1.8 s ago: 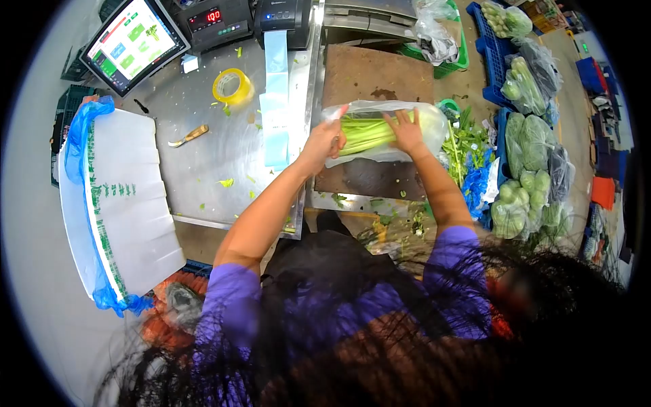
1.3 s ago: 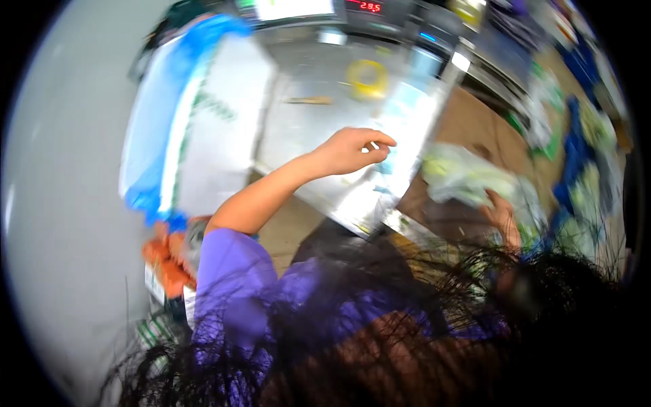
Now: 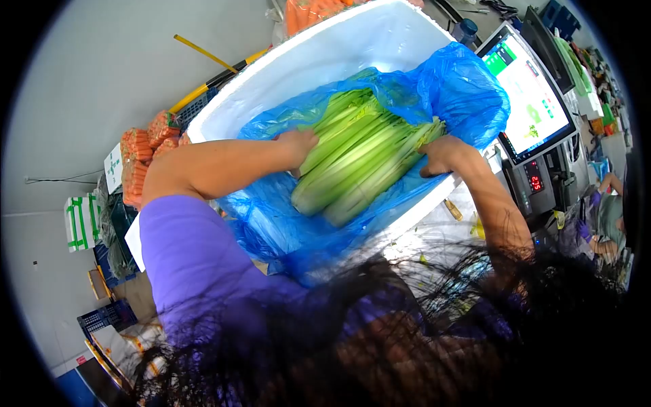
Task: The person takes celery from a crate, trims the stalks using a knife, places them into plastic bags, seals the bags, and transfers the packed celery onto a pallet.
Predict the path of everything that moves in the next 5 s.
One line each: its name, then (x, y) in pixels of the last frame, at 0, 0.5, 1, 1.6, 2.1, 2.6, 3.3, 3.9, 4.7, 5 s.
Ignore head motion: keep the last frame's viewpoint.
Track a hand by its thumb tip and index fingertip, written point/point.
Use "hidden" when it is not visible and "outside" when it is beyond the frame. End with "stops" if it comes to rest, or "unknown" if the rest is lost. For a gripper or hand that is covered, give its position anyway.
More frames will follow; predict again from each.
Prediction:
celery bunch: (336, 127) (328, 125) (444, 183) (461, 296) (473, 288) (516, 330) (478, 269) (482, 278) stops
clear plastic bag: hidden hidden hidden (486, 305) (486, 305) (494, 291) (482, 280) (480, 284) hidden hidden
blue plastic liner: (366, 168) (366, 168) (366, 168) (366, 168) (366, 168) (366, 168) (366, 168) (366, 168) (350, 143) (371, 134)
left hand: (300, 174)/(311, 142) (325, 136)/(316, 141) (389, 302)/(400, 246) (475, 317)/(484, 302) (490, 305)/(492, 297) (484, 281)/(484, 266) (483, 278)/(484, 275) (471, 283)/(474, 275) (303, 105)/(295, 106) (307, 162)/(301, 146)
right hand: (426, 174)/(426, 155) (429, 146)/(426, 129) (455, 231)/(454, 155) (451, 320)/(439, 297) (458, 312)/(459, 291) (517, 335)/(522, 331) (477, 286)/(485, 283) (486, 301)/(487, 295) (352, 154)/(347, 138) (363, 159)/(361, 143)

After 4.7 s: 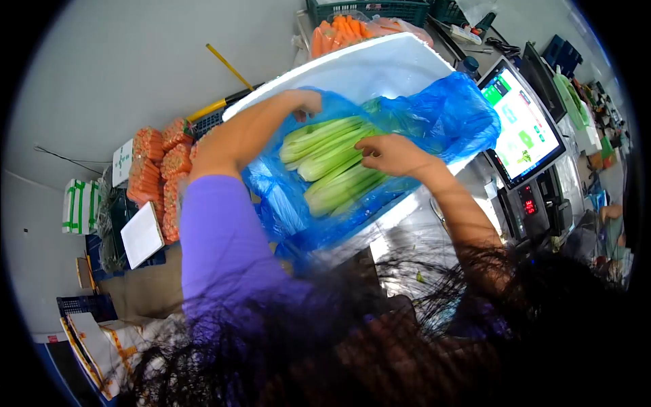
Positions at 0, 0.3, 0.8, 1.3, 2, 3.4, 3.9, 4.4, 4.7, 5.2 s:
celery bunch: hidden (350, 142) (359, 142) (403, 138) (474, 256) (418, 275) (453, 309) (463, 354) (465, 374) (458, 383)
wooden-handled knife: (443, 204) (443, 204) (443, 204) (443, 204) (443, 204) (444, 209) (458, 323) (465, 354) (465, 374) (430, 375)
blue plastic liner: (361, 163) (383, 154) stops
left hand: (321, 121)/(312, 121) (317, 178)/(311, 163) (349, 156)/(336, 154) (355, 216)/(342, 189) (318, 194)/(303, 175) (422, 279)/(436, 266) (456, 321)/(468, 301) (463, 361)/(471, 352) (464, 380)/(473, 375) (456, 389)/(465, 385)
right hand: (367, 163)/(362, 149) (374, 176)/(372, 162) (381, 166)/(387, 156) (410, 113)/(385, 107) (460, 266)/(470, 256) (450, 224)/(452, 216) (460, 334)/(468, 329) (465, 370)/(466, 369) (465, 384)/(467, 383) (432, 380)/(429, 380)

